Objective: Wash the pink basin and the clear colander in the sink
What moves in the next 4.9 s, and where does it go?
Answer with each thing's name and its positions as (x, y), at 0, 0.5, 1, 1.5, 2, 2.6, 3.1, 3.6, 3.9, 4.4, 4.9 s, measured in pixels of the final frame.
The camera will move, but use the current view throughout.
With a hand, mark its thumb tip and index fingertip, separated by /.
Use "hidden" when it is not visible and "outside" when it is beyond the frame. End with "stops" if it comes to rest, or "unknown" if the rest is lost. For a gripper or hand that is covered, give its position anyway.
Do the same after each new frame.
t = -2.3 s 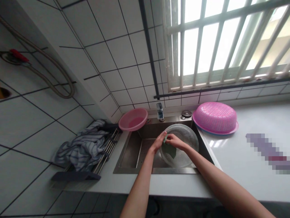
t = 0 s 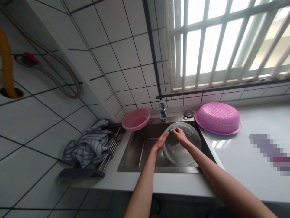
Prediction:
green scouring pad: (173, 137) (173, 136) (172, 136) (172, 136) (172, 136) (171, 141) (171, 145) (172, 146) (172, 144) (174, 150) (174, 150)
right hand: (171, 131)/(169, 132) (170, 131)/(169, 132) (169, 134)/(168, 135) (170, 132)/(169, 133) (171, 132)/(170, 133) (167, 136)/(166, 137) (168, 135)/(167, 138) (166, 137)/(166, 140) (171, 131)/(171, 137) (165, 144)/(166, 145) (165, 142)/(165, 144)

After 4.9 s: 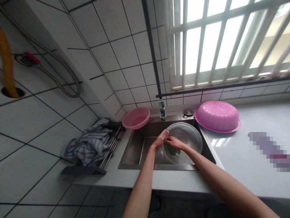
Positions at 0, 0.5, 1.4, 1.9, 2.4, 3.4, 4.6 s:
green scouring pad: (174, 148) (171, 147) (166, 141) (170, 143) (170, 142) (171, 147) (170, 140)
right hand: (165, 140)/(165, 143) (165, 138)/(165, 141) (164, 140)/(165, 143) (165, 137)/(166, 141) (166, 136)/(166, 139) (165, 139)/(165, 141) (166, 134)/(166, 137)

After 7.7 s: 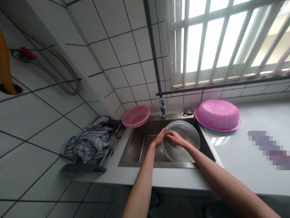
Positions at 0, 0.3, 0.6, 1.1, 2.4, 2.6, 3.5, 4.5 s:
green scouring pad: (170, 139) (174, 132) (170, 143) (173, 136) (170, 144) (170, 136) (173, 137) (173, 132)
right hand: (167, 133)/(167, 137) (174, 124)/(173, 127) (165, 138)/(165, 140) (168, 130)/(168, 133) (165, 134)/(165, 137) (167, 133)/(167, 135) (171, 129)/(170, 131) (176, 124)/(174, 126)

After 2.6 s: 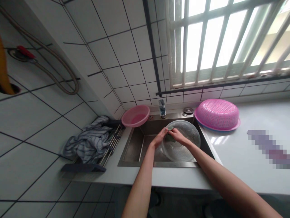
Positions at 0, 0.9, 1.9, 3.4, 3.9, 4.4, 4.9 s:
green scouring pad: (170, 136) (173, 137) (172, 132) (169, 144) (171, 131) (172, 132) (170, 137)
right hand: (167, 132)/(166, 135) (171, 128)/(170, 131) (176, 124)/(174, 126) (164, 138)/(165, 141) (170, 127)/(169, 131) (174, 123)/(173, 127) (171, 126)/(171, 129)

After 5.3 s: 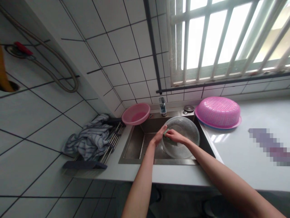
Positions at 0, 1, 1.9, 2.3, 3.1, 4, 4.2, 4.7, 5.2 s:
green scouring pad: (170, 139) (171, 139) (171, 141) (174, 137) (171, 139) (171, 136) (172, 133) (170, 136) (170, 144)
right hand: (165, 133)/(167, 136) (165, 134)/(167, 137) (165, 135)/(166, 138) (169, 129)/(169, 132) (169, 129)/(169, 131) (166, 130)/(167, 134) (173, 123)/(172, 126) (170, 125)/(170, 128) (164, 135)/(164, 137)

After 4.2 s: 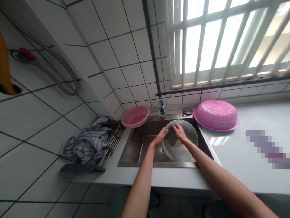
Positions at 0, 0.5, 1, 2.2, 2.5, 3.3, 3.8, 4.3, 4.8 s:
green scouring pad: (171, 136) (170, 139) (170, 146) (169, 142) (168, 141) (171, 143) (172, 144) (170, 142) (169, 145)
right hand: (172, 126)/(172, 129) (169, 128)/(169, 131) (164, 138)/(164, 140) (168, 130)/(167, 133) (165, 138)/(164, 139) (169, 131)/(168, 134) (169, 132)/(168, 135) (168, 131)/(168, 134) (165, 134)/(165, 137)

